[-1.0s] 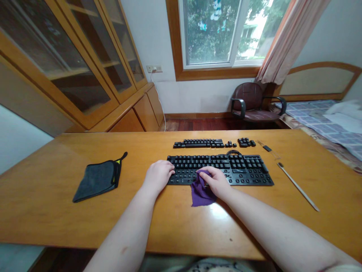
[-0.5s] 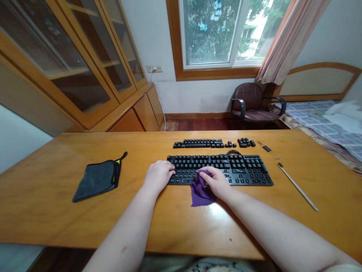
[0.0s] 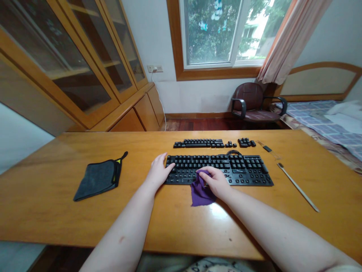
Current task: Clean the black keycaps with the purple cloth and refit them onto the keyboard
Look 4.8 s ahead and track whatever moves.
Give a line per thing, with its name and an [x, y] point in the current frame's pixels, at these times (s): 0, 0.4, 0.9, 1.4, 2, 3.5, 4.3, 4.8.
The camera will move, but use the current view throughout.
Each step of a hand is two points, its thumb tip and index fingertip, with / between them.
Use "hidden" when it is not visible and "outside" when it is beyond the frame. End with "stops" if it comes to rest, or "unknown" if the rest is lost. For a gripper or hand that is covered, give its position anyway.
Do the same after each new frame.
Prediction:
purple cloth: [201, 190] [201, 190] [201, 190] [202, 191] [201, 191] [201, 190] [202, 181] [200, 183]
black keycap: [185, 141] [185, 141] [185, 141] [185, 141] hidden [183, 138] [195, 160] [200, 164]
left hand: [173, 163]/[169, 154] [175, 165]/[168, 155] [173, 161]/[168, 153] [177, 137]/[178, 137] [186, 139]/[187, 139] [183, 141]/[183, 139] [195, 162]/[195, 157] [199, 167]/[201, 161]
right hand: [200, 173]/[197, 173] [199, 173]/[197, 173] [199, 173]/[196, 174] [199, 174]/[196, 174] [198, 173]/[195, 173] [198, 174]/[194, 173] [204, 167]/[204, 159] [203, 168]/[200, 162]

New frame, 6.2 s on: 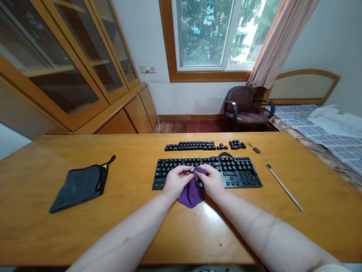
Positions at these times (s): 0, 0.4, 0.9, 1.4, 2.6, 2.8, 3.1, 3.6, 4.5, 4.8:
left hand: [194, 175]/[194, 168] [191, 175]/[195, 169] [191, 175]/[195, 170] [192, 174]/[192, 167] [191, 176]/[190, 160] [192, 178]/[191, 162] [192, 178]/[190, 162] [191, 172]/[189, 166] [193, 175]/[192, 171] [194, 176]/[192, 171]
right hand: [196, 171]/[196, 176] [192, 174]/[193, 170] [192, 173]/[195, 173] [194, 170]/[194, 169] [192, 174]/[188, 169] [193, 173]/[190, 172] [193, 173]/[190, 170] [198, 169]/[198, 164] [192, 174]/[194, 172] [193, 172]/[197, 172]

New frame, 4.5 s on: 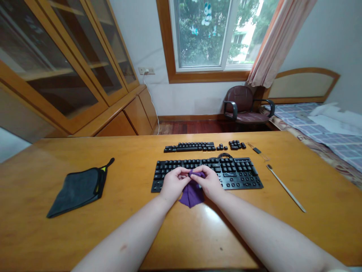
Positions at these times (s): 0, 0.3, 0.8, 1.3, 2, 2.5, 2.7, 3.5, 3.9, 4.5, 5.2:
black keycap: [189, 175] [190, 174] [190, 172] [189, 173] [167, 165] [167, 176] stops
left hand: [192, 177]/[191, 173] [193, 178]/[191, 173] [192, 176]/[189, 167] [191, 178]/[187, 168] [170, 167]/[172, 163] [167, 177]/[169, 175] stops
right hand: [192, 176]/[193, 174] [192, 174]/[196, 174] [193, 172]/[191, 169] [192, 174]/[191, 172] [197, 169]/[195, 167] [195, 170]/[193, 169] [194, 171]/[192, 170] stops

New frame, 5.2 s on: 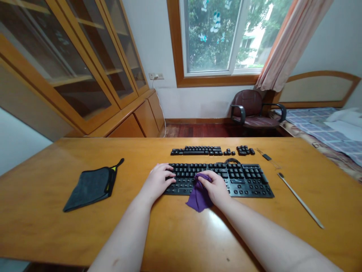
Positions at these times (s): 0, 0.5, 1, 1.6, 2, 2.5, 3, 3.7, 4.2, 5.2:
black keycap: [186, 147] [186, 147] [186, 147] [186, 147] [186, 147] [186, 147] [186, 147] hidden hidden [194, 172]
right hand: [200, 178]/[197, 176] [199, 178]/[197, 176] [199, 178]/[197, 176] [199, 178]/[197, 176] [199, 178]/[197, 176] [199, 178]/[197, 176] [199, 179]/[196, 177] [197, 181]/[195, 179] [197, 181]/[194, 179] [206, 172]/[200, 168]

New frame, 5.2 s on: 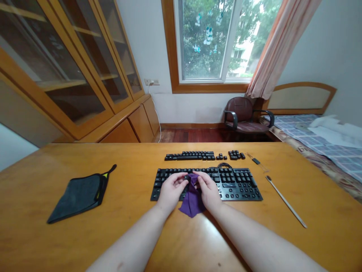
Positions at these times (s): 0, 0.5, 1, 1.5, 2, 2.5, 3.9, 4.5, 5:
left hand: [187, 181]/[187, 174] [187, 181]/[187, 176] [188, 183]/[190, 178] [189, 184]/[189, 181] [189, 184]/[189, 182] [192, 187]/[189, 181] [191, 185]/[190, 181] [190, 184]/[190, 180] [190, 187]/[190, 181]
right hand: [199, 177]/[193, 173] [194, 181]/[192, 176] [194, 183]/[191, 176] [191, 186]/[192, 178] [192, 185]/[191, 180] [193, 183]/[192, 180] [192, 186]/[192, 182] [194, 183]/[192, 181] [194, 184]/[192, 179]

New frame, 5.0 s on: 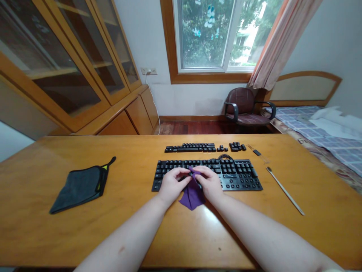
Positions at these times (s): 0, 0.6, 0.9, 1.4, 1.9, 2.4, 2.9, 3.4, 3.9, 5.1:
black keycap: [192, 174] [191, 173] [191, 173] [191, 172] [188, 171] [172, 165] [173, 172] [173, 175] [173, 175] hidden
left hand: [191, 179]/[190, 173] [190, 179]/[192, 176] [189, 179]/[192, 176] [187, 174]/[191, 168] [186, 173]/[188, 168] [170, 166]/[174, 163] [172, 172]/[176, 171] [173, 177]/[177, 174] [172, 178]/[175, 175] [174, 163]/[173, 156]

